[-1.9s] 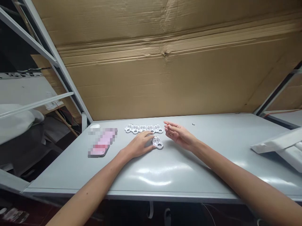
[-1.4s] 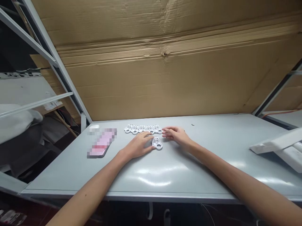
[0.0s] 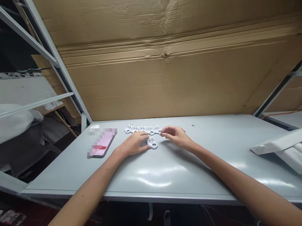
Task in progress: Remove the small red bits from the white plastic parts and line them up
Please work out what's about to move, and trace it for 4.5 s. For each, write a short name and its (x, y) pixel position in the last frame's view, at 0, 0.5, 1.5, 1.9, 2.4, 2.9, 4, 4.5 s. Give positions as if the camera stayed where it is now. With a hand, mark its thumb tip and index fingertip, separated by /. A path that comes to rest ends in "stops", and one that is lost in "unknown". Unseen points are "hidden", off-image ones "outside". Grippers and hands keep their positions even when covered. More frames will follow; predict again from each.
white plastic ring part: (152, 143) (153, 143) (154, 143) (154, 144) (157, 143) (162, 140) (164, 128) (164, 128)
left hand: (151, 147)/(152, 140) (151, 147)/(152, 141) (152, 147)/(154, 140) (152, 147)/(153, 140) (155, 147)/(155, 136) (146, 136)/(142, 128) (144, 136)/(140, 128) (146, 139)/(143, 130)
right hand: (161, 134)/(160, 135) (163, 132)/(158, 128) (165, 129)/(163, 129) (178, 125)/(176, 126) (169, 131)/(165, 130) (165, 145)/(162, 142) (164, 136)/(161, 130) (164, 137)/(160, 132)

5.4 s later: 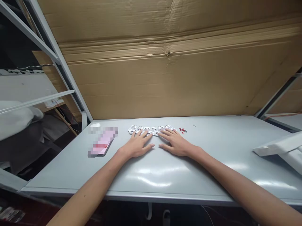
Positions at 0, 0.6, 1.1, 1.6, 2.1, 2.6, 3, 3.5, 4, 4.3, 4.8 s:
white plastic ring part: (132, 129) (132, 129) (132, 129) (132, 128) (132, 128) (132, 128) (132, 128) (132, 128) (133, 129) (133, 129) (151, 140)
left hand: (155, 146)/(153, 135) (150, 141)/(148, 132) (149, 141)/(148, 134) (152, 148)/(150, 134) (152, 145)/(150, 133) (156, 150)/(158, 145) (156, 148)/(158, 145) (134, 128)/(136, 122) (133, 132)/(135, 125) (133, 131)/(133, 125) (153, 143)/(157, 132)
right hand: (159, 146)/(157, 134) (162, 142)/(159, 134) (162, 142)/(159, 133) (161, 144)/(157, 134) (161, 143)/(157, 133) (162, 147)/(159, 142) (162, 146)/(157, 142) (160, 153)/(157, 146) (181, 126)/(179, 126) (181, 129)/(180, 131) (182, 127)/(180, 129)

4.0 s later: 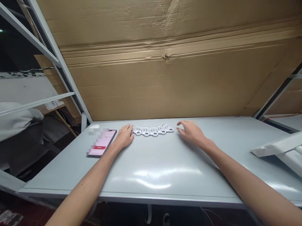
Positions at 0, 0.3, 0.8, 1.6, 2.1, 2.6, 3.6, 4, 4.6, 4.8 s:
white plastic ring part: (131, 130) (131, 131) (148, 141) (154, 144) (154, 144) (155, 144) (155, 144) (155, 144) (151, 144) (149, 145)
left hand: (131, 134)/(134, 126) (131, 132)/(132, 127) (151, 145)/(155, 134) (155, 150)/(155, 141) (154, 149)/(156, 141) (154, 148)/(155, 141) (153, 148)/(156, 141) (153, 147)/(155, 141) (155, 151)/(154, 140) (152, 151)/(153, 139)
right hand: (179, 128)/(177, 127) (180, 130)/(179, 132) (180, 128)/(178, 130) (163, 130)/(161, 132) (162, 133)/(160, 133) (161, 133)/(160, 135) (159, 141)/(155, 144) (160, 142)/(155, 144) (159, 146)/(150, 145) (159, 146)/(148, 146)

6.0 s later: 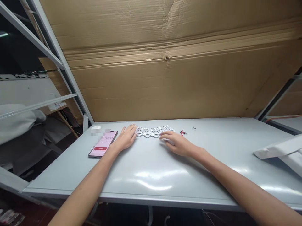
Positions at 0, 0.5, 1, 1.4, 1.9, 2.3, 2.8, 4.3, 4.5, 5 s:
white plastic ring part: (139, 131) (139, 131) (139, 131) (154, 143) stops
left hand: (137, 134)/(137, 127) (139, 135)/(142, 129) (140, 133)/(143, 126) (156, 149)/(159, 139) (155, 150)/(157, 140) (155, 149)/(157, 141) (155, 149)/(155, 143) (155, 148)/(156, 142) (155, 148)/(156, 142) (160, 153)/(158, 143)
right hand: (164, 141)/(159, 141) (185, 134)/(182, 135) (184, 133)/(182, 134) (181, 127)/(178, 128) (183, 131)/(180, 132) (184, 131)/(182, 132) (164, 132)/(163, 135) (160, 143)/(156, 145) (160, 143)/(156, 145) (158, 146)/(154, 148)

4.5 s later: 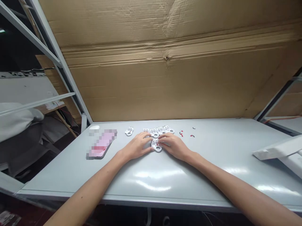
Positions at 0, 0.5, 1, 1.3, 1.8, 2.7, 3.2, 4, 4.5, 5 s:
white plastic ring part: (157, 145) (155, 145) (145, 144) (138, 135) (137, 133) stops
white plastic ring part: (146, 131) (146, 131) (146, 131) (146, 131) (146, 131) (148, 133) (147, 137) (155, 147) stops
left hand: (154, 149)/(156, 143) (159, 154)/(158, 143) (151, 152)/(147, 143) (142, 141)/(139, 133) (139, 137)/(140, 130) (149, 141)/(152, 138) (148, 142)/(150, 134) (156, 153)/(159, 142) (156, 152)/(159, 142) (155, 154)/(156, 140)
right hand: (160, 143)/(155, 145) (158, 147)/(153, 149) (158, 148)/(154, 148) (157, 150)/(154, 149) (157, 150)/(154, 150) (182, 133)/(181, 135) (182, 127)/(181, 132) (166, 131)/(166, 131) (165, 132)/(163, 130) (165, 132)/(163, 134)

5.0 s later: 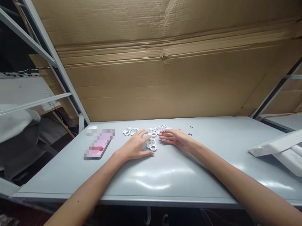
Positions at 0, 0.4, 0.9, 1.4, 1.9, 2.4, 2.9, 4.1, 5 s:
white plastic ring part: (151, 144) (152, 144) (154, 144) (154, 144) (150, 144) (143, 138) (140, 133) stops
white plastic ring part: (152, 132) (152, 132) (152, 132) (152, 132) (152, 132) (152, 132) (152, 132) (151, 132) (152, 138)
small red bit: hidden hidden (180, 130) (180, 130) (180, 130) (180, 130) (180, 130) hidden (162, 132)
left hand: (153, 153)/(153, 139) (152, 150)/(151, 141) (153, 149)/(153, 141) (153, 147)/(153, 142) (154, 152)/(151, 145) (145, 144)/(144, 136) (143, 138)/(141, 131) (156, 149)/(158, 136) (156, 149)/(157, 145)
right hand: (162, 131)/(161, 133) (161, 132)/(159, 135) (159, 138)/(156, 140) (158, 143)/(154, 145) (157, 147)/(150, 147) (156, 149)/(152, 148) (157, 147)/(153, 147) (176, 123)/(175, 125) (165, 133)/(161, 131)

